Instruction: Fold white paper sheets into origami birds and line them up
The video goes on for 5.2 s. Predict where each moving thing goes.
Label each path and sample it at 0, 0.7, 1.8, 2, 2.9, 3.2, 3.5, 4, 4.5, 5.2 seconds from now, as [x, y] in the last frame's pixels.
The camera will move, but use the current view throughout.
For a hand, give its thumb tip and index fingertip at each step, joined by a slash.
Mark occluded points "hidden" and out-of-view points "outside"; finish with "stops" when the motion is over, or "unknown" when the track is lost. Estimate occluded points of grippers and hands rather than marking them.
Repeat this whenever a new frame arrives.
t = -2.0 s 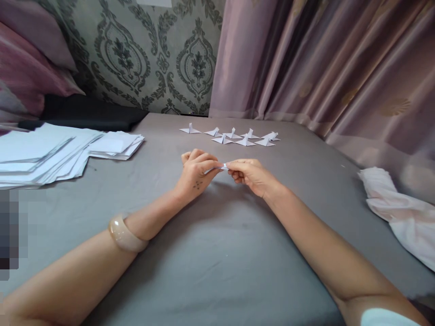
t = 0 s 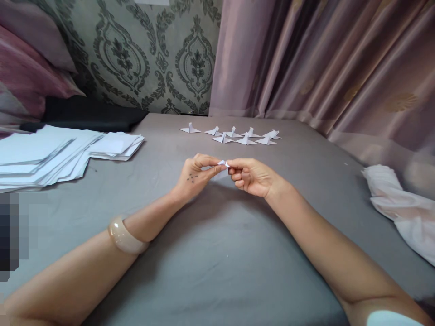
white origami bird: [224, 165] [225, 166] [215, 168] [216, 168] [214, 162] [218, 162] [219, 162] [221, 160] [223, 163] [222, 159]
left hand: [226, 168]/[224, 167] [228, 170]/[227, 170] [216, 157]/[215, 163] [216, 158]/[216, 165] [213, 156]/[211, 156] [217, 159]/[215, 160] [217, 159]/[216, 161] [222, 161]/[218, 162] [223, 164]/[222, 165] [224, 165]/[221, 165]
right hand: [227, 165]/[230, 166] [227, 167]/[232, 169] [226, 170]/[223, 163] [225, 172]/[219, 167] [219, 164]/[226, 160] [213, 174]/[222, 162] [217, 168]/[223, 163] [218, 167]/[222, 168] [226, 162]/[226, 158] [223, 163]/[221, 160]

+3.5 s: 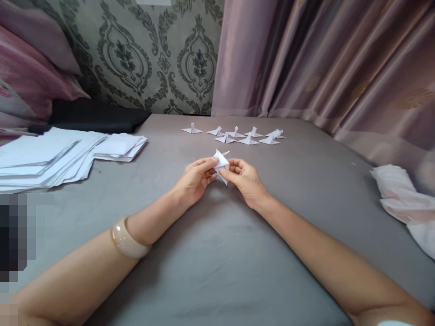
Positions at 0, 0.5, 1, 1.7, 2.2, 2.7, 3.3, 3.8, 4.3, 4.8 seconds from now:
white origami bird: [222, 163] [224, 161] [225, 164] [224, 160] [223, 167] [223, 176] [220, 176] stops
left hand: [220, 160]/[218, 162] [224, 162]/[220, 163] [226, 165]/[224, 166] [227, 166]/[224, 166] [225, 172]/[223, 172] [217, 182]/[220, 169] [222, 168]/[221, 176] [223, 165]/[219, 173] [220, 165]/[218, 172] [212, 178]/[220, 177]
right hand: [219, 170]/[226, 164] [221, 169]/[224, 169] [229, 163]/[229, 159] [225, 164]/[223, 161] [224, 172]/[225, 169] [233, 170]/[229, 167] [226, 171]/[222, 174] [224, 177]/[220, 172] [223, 179]/[223, 177] [222, 181]/[222, 178]

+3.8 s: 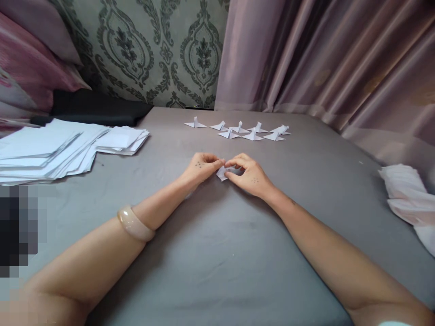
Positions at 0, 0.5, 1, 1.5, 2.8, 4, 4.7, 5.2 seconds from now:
white origami bird: [222, 172] [223, 175] [223, 175] [224, 173] [206, 133] stops
left hand: [227, 161]/[223, 169] [224, 161]/[221, 168] [215, 174]/[223, 173] [224, 172]/[221, 176] [205, 134]/[204, 136] [210, 134]/[203, 133] [200, 135]/[204, 134] [202, 137]/[205, 137]
right hand: [227, 173]/[224, 168] [226, 175]/[226, 173] [226, 177]/[226, 174] [225, 173]/[227, 175] [233, 167]/[228, 164] stops

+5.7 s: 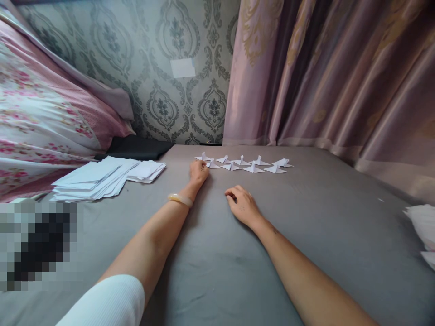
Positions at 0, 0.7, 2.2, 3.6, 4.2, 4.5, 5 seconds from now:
white square paper sheet: hidden hidden [146, 166] [145, 166] [143, 165] [122, 157] [217, 195]
left hand: [204, 167]/[207, 165] [124, 162]/[126, 157] [149, 168]/[142, 167] [138, 163]/[140, 174] [137, 169]/[141, 173] [118, 161]/[125, 163] [201, 185]/[202, 188]
right hand: [229, 197]/[225, 196] [230, 196]/[225, 195] [227, 196]/[226, 195] [228, 196]/[226, 196] [227, 196]/[226, 196] [226, 195]/[226, 195] [234, 179]/[223, 187]

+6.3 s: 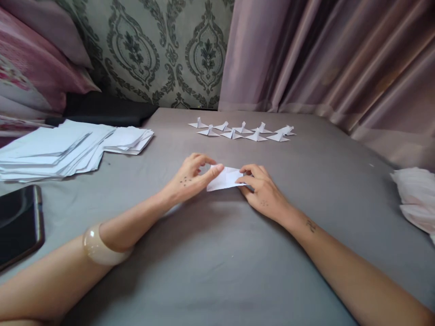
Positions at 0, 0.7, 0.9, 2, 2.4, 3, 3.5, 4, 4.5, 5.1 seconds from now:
white square paper sheet: [225, 178] [227, 174] [226, 174] [229, 175] [231, 171] [229, 176] [227, 176] [227, 171] stops
left hand: [222, 169]/[217, 168] [216, 174]/[208, 181] [216, 175]/[208, 181] [224, 182]/[222, 182] [221, 175]/[220, 177] [225, 175]/[221, 167] [216, 179]/[222, 179] [221, 181]/[222, 183] [221, 173]/[219, 179] [221, 174]/[217, 179]
right hand: [243, 184]/[235, 186] [240, 178]/[245, 185] [241, 178]/[246, 186] [242, 179]/[234, 167] [235, 174]/[235, 165] [230, 178]/[239, 160] [238, 184]/[227, 182] [234, 179]/[231, 182] [232, 173]/[237, 181] [230, 172]/[237, 180]

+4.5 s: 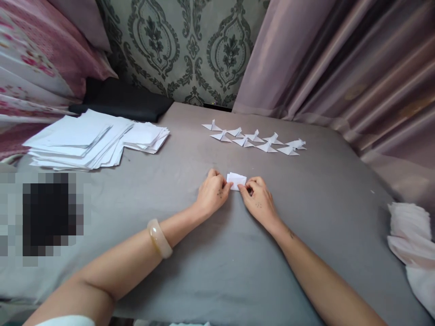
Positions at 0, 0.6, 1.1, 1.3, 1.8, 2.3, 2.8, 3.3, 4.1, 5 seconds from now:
left hand: [230, 183]/[227, 188] [229, 184]/[225, 188] [227, 185]/[228, 186] [230, 195]/[232, 192] [227, 194]/[232, 182] [221, 187]/[227, 186] [226, 185]/[229, 183] [229, 188]/[231, 185] [220, 192]/[230, 185] [230, 184]/[227, 187]
right hand: [240, 186]/[243, 193] [238, 184]/[243, 192] [239, 184]/[244, 189] [239, 185]/[237, 184] [240, 188]/[230, 180] [244, 194]/[235, 180] [241, 195]/[233, 179] [243, 197]/[234, 180] [242, 195]/[235, 184] [240, 185]/[239, 189]

